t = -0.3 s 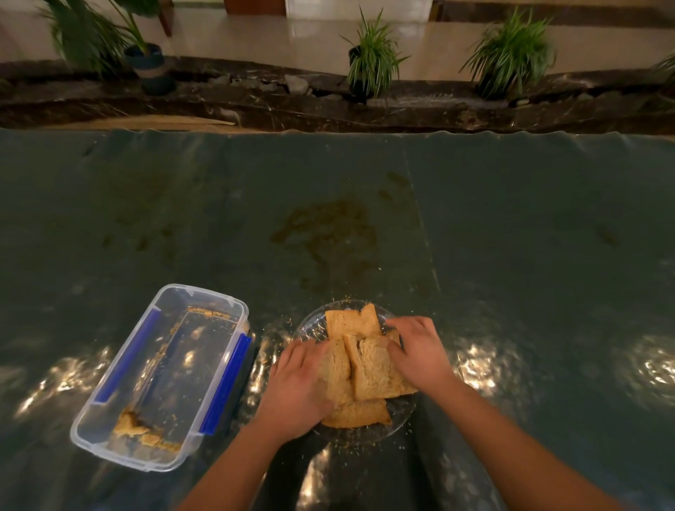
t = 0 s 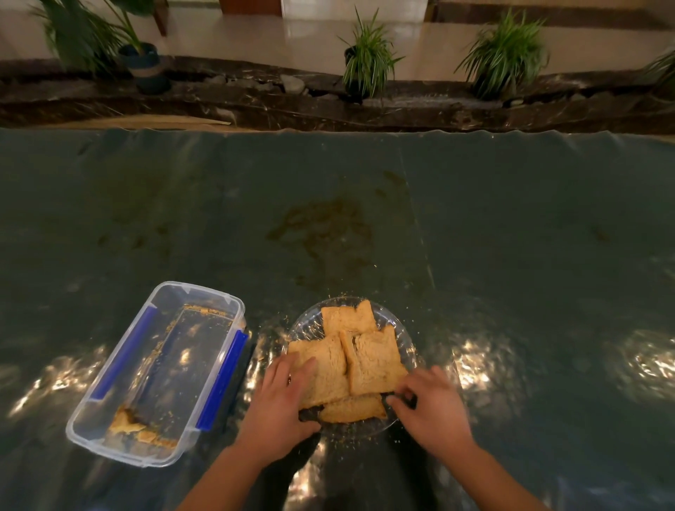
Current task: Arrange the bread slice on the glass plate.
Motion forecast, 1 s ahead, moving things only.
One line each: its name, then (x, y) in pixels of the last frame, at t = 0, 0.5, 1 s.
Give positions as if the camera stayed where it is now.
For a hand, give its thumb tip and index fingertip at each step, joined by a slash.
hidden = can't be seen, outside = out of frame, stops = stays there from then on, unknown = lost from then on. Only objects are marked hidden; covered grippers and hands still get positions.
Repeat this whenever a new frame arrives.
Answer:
left hand: (322, 422)/(313, 356) (321, 412)/(312, 354) (314, 407)/(302, 352)
right hand: (387, 407)/(396, 406) (378, 416)/(385, 407) (391, 401)/(395, 385)

